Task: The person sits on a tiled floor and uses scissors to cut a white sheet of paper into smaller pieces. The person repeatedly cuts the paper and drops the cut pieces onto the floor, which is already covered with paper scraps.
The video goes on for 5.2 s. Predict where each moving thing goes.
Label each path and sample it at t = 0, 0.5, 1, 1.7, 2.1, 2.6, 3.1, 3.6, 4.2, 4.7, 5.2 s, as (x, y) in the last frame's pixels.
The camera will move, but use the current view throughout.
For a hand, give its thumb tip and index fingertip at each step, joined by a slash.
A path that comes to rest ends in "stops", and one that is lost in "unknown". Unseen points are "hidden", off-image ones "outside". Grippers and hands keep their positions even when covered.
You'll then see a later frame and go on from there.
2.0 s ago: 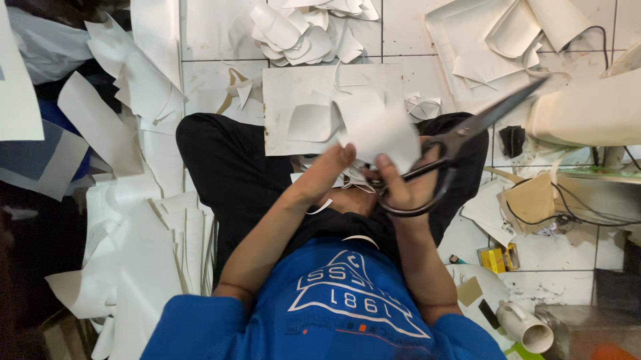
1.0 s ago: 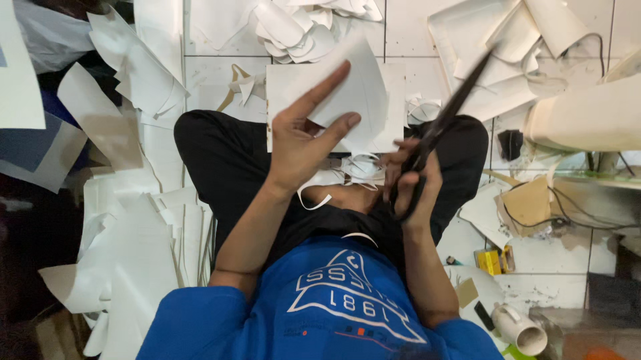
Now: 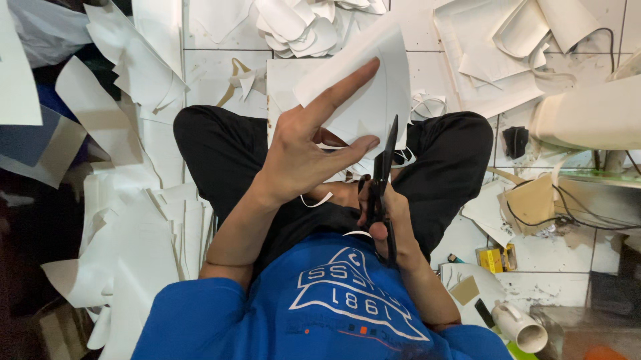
white paper sheet: (361, 90) (362, 90) (365, 92) (368, 113) (362, 105) (360, 115) (370, 109) (370, 109) (373, 115) (370, 114) (368, 131)
left hand: (372, 139)/(367, 69) (376, 139)/(372, 68) (378, 146)/(373, 72) (376, 161)/(368, 83) (379, 141)/(359, 71) (374, 143)/(358, 70) (379, 140)/(366, 69) (374, 142)/(363, 53) (371, 145)/(377, 64) (361, 137)/(375, 58) (362, 148)/(388, 76)
right hand: (383, 235)/(362, 201) (376, 231)/(371, 215) (376, 231)/(371, 217) (381, 229)/(375, 217) (381, 230)/(365, 202) (380, 233)/(370, 217) (379, 234)/(363, 202) (382, 238)/(372, 225) (378, 238)/(371, 224) (377, 246)/(373, 233) (379, 242)/(375, 231)

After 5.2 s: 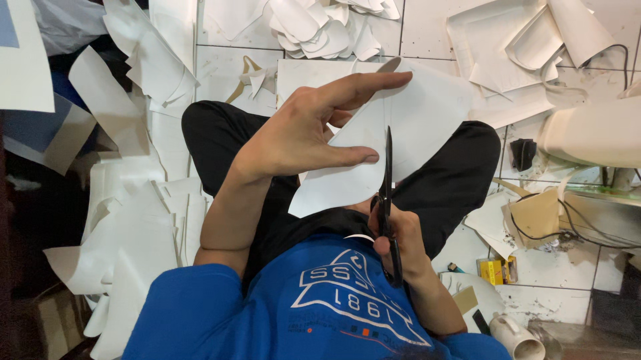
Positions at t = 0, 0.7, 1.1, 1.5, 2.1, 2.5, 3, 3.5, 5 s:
large black scissors: (386, 196) (384, 197) (385, 196) (379, 192) (426, 137) (421, 137) (375, 183) (377, 185) (445, 156)
white paper sheet: (379, 135) (382, 142) (377, 135) (370, 142) (358, 133) (338, 89) (314, 57) (321, 62) (369, 127)
left hand: (371, 152)/(402, 82) (370, 153)/(407, 95) (370, 154)/(402, 94) (365, 156)/(392, 94) (369, 162)/(358, 139) (364, 150)/(360, 119) (359, 125)/(349, 79) (366, 128)/(355, 80) (378, 179)/(388, 150)
right hand: (383, 246)/(378, 235) (388, 249)/(360, 215) (380, 243)/(376, 233) (378, 235)/(375, 230) (371, 167)/(394, 153) (371, 163)/(390, 149) (374, 229)/(352, 196) (377, 234)/(354, 190) (378, 187)/(392, 176)

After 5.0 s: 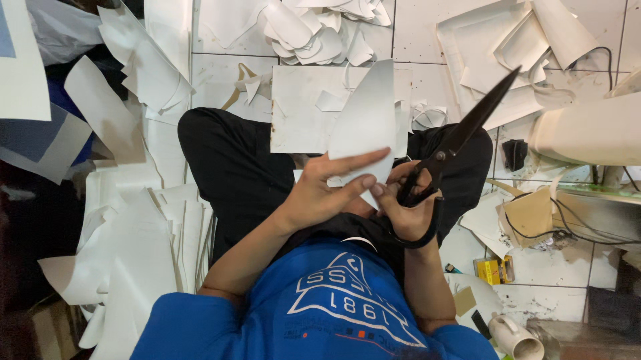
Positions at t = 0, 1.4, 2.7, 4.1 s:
large black scissors: (441, 157) (383, 184) (425, 167) (464, 153)
white paper sheet: (366, 130) (357, 146) hidden hidden
long white paper piece: (401, 122) (401, 122) (401, 122) (429, 121)
left hand: (376, 181)/(385, 152) (366, 163)/(367, 109) (361, 43)/(335, 11) (327, 137)/(321, 113)
right hand: (375, 189)/(389, 178) (372, 232)/(373, 217) (418, 179)/(407, 193) (436, 128)/(456, 115)

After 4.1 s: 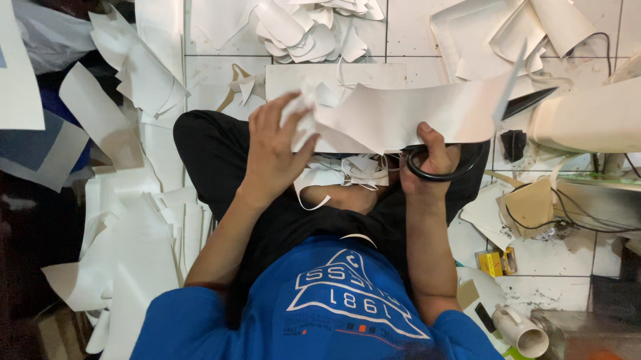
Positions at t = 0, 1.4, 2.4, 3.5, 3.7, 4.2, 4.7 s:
large black scissors: (456, 145) (474, 96) (406, 171) (361, 188) (368, 180) (369, 181) (374, 178)
long white paper piece: (411, 115) (422, 107) (265, 29) (312, 60) (329, 67) (321, 66) (334, 67)
left hand: (318, 135)/(310, 111) (368, 196)/(369, 122) (307, 45)/(273, 7) (339, 89)/(310, 55) (345, 108)/(323, 67) (349, 110)/(329, 71) (355, 112)/(334, 66)
right hand: (427, 121)/(447, 107) (424, 124)/(443, 101) (392, 186)/(383, 157) (369, 221)/(338, 190) (373, 222)/(342, 177) (374, 230)/(353, 196) (376, 224)/(365, 211)

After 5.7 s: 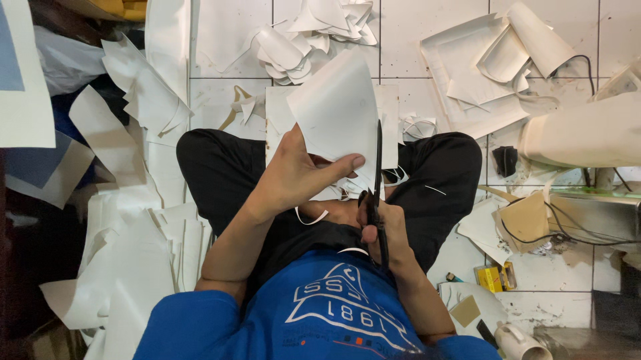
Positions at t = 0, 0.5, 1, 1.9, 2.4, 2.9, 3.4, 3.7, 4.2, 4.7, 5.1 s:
large black scissors: (376, 195) (376, 190) (405, 171) (376, 202) (378, 203) (383, 201) (386, 195) (381, 203) (369, 197) stops
long white paper piece: (335, 112) (341, 131) (337, 150) (337, 135) (343, 124) (353, 137) (359, 152) (319, 149) (363, 118) (322, 88) (325, 97)
left hand: (358, 160)/(344, 139) (357, 178)/(351, 157) (342, 150)/(329, 116) (354, 169)/(335, 104) (356, 177)/(343, 109) (362, 187)/(353, 121) (361, 193)/(357, 122) (299, 169)/(337, 114) (355, 144)/(343, 98) (356, 141)/(350, 105) (364, 155)/(357, 114)
right hand: (366, 238)/(363, 225) (364, 228)/(366, 229) (349, 201)/(367, 186) (374, 244)/(362, 222) (372, 243)/(368, 236) (372, 239)/(369, 226) (379, 239)/(370, 230) (405, 248)/(382, 248) (363, 238)/(360, 229) (371, 250)/(359, 228) (378, 248)/(351, 220)

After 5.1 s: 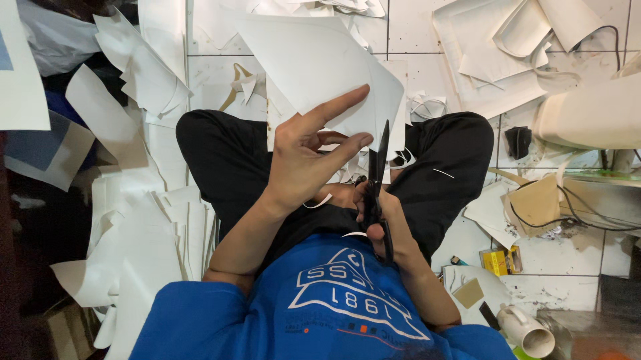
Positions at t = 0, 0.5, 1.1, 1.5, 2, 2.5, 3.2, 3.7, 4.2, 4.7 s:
long white paper piece: (325, 75) (329, 83) (318, 78) (322, 95) (318, 94) (328, 102) (340, 102) (342, 103) (341, 115) (358, 124)
left hand: (368, 138)/(361, 93) (366, 138)/(361, 95) (361, 130)/(346, 80) (368, 152)/(359, 108) (366, 150)/(356, 94) (370, 152)/(361, 108) (370, 141)/(355, 99) (363, 145)/(352, 95) (356, 151)/(352, 105) (362, 157)/(352, 100)
right hand: (382, 235)/(355, 204) (375, 229)/(367, 218) (371, 234)/(364, 220) (377, 230)/(365, 212) (371, 228)/(366, 217) (376, 226)/(360, 204) (380, 227)/(367, 213) (379, 227)/(372, 214) (375, 230)/(368, 215) (380, 233)/(363, 208)

